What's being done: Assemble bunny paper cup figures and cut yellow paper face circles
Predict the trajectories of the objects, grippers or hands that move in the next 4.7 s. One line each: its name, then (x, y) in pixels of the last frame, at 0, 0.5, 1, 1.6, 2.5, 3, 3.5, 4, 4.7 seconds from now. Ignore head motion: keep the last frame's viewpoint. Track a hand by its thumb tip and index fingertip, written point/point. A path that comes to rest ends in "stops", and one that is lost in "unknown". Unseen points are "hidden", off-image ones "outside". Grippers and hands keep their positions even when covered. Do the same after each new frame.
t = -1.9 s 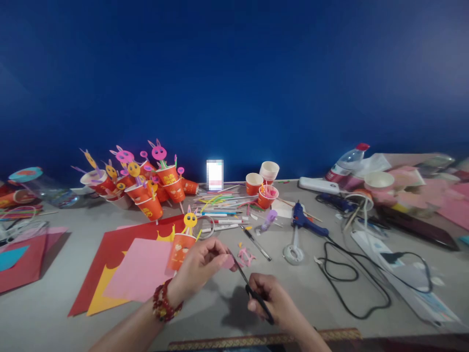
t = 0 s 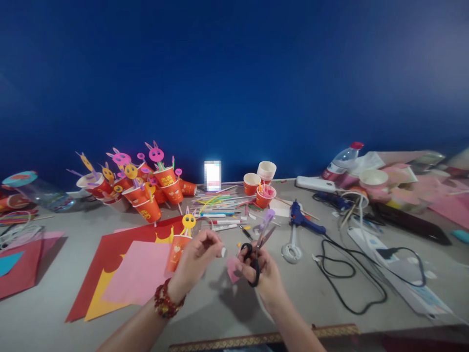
black-handled scissors: (256, 250) (260, 254) (254, 250) (256, 254) (240, 278) (240, 277) (241, 277) (245, 275) (256, 257)
pink paper circle: (232, 264) (236, 256) (232, 262) (230, 260) (226, 255) (226, 255) (226, 255) (225, 257) (232, 264)
left hand: (223, 244)/(222, 250) (234, 258)/(234, 260) (232, 258)/(231, 264) (229, 257)/(227, 264) (229, 251)/(225, 258) (229, 251)/(225, 257) (228, 252)/(224, 258) (227, 252)/(224, 258) (232, 257)/(229, 266)
right hand: (235, 263)/(243, 255) (241, 257)/(247, 252) (234, 262)/(243, 253) (235, 261)/(243, 254) (237, 293)/(245, 289) (237, 293)/(244, 291) (238, 294)/(248, 292) (238, 289)/(252, 288) (233, 264)/(241, 256)

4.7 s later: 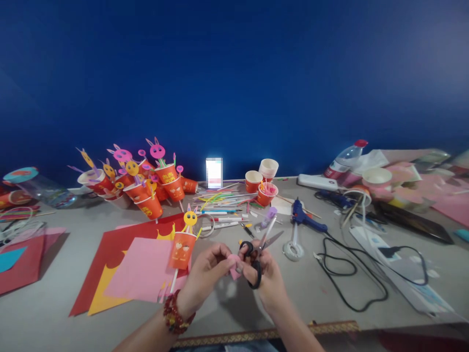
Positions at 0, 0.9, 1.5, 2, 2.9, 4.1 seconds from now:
black-handled scissors: (258, 254) (254, 255) (247, 282) (249, 282) (257, 257) (254, 277)
pink paper circle: (234, 261) (231, 261) (230, 264) (231, 266) (230, 259) (211, 261)
left hand: (235, 254)/(232, 263) (235, 256)/(232, 264) (232, 258)/(228, 264) (231, 261)/(228, 267) (230, 255)/(224, 262) (212, 257)/(211, 265)
right hand: (235, 262)/(243, 254) (233, 263)/(241, 255) (247, 301)/(256, 289) (247, 303)/(262, 289) (241, 268)/(244, 258) (246, 283)/(258, 286)

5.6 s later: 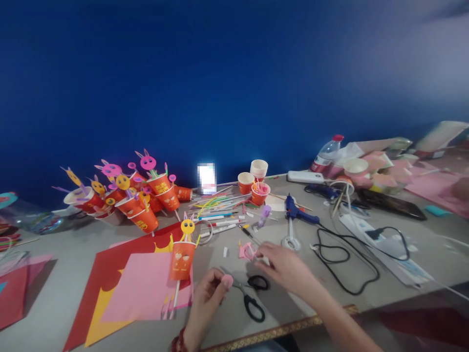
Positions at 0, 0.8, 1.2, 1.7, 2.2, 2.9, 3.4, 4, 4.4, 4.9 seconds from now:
black-handled scissors: (245, 291) (245, 291) (245, 291) (245, 291) (245, 291) (245, 291) (245, 291) (245, 291) (245, 291) (255, 278)
pink paper offcut: (251, 253) (239, 253) (256, 214) (260, 185) (261, 188) hidden hidden hidden hidden hidden
pink paper scraps: (245, 251) (238, 252) (257, 215) (260, 186) stops
small white paper strip: (226, 252) (226, 252) (226, 252) (226, 252) (226, 252) (244, 200) (263, 186) hidden hidden hidden
right hand: (258, 266)/(255, 261) (245, 253)/(240, 259) (257, 214)/(256, 216) (264, 187)/(262, 184) (266, 186)/(262, 187) (248, 203)/(242, 203) (266, 187)/(262, 189) (267, 186)/(263, 187) (266, 192)/(262, 193) (264, 290)/(253, 283)

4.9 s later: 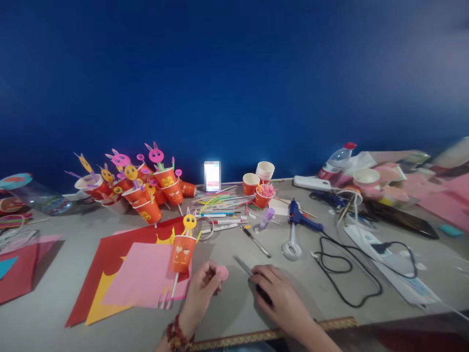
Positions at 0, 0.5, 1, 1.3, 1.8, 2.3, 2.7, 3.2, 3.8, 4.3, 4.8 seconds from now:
black-handled scissors: (254, 279) (281, 271) stops
pink paper circle: (222, 273) (227, 275) (228, 269) (231, 264) stops
white marker with blue band: hidden hidden hidden hidden hidden hidden hidden hidden (229, 236) (264, 265) (293, 257)
white marker cap: hidden hidden hidden hidden hidden hidden hidden hidden (212, 242) (241, 282) (230, 240)
left hand: (225, 270)/(219, 277) (230, 273)/(225, 279) (222, 287)/(230, 274) (222, 285)/(228, 271) (224, 288)/(230, 275) (223, 281)/(220, 296) (216, 277)/(220, 283) (219, 280)/(225, 281) (213, 268)/(207, 247) (243, 286)/(240, 300) (226, 242)/(229, 243)
right hand: (262, 291)/(250, 284) (231, 267)/(233, 277) (230, 263)/(227, 265) (235, 260)/(233, 262) (236, 259)/(235, 258) (243, 239)/(241, 244) (232, 218)/(230, 221) (217, 215)/(217, 208) (245, 231)/(243, 231) (254, 253)/(255, 270) (287, 245)/(284, 260)

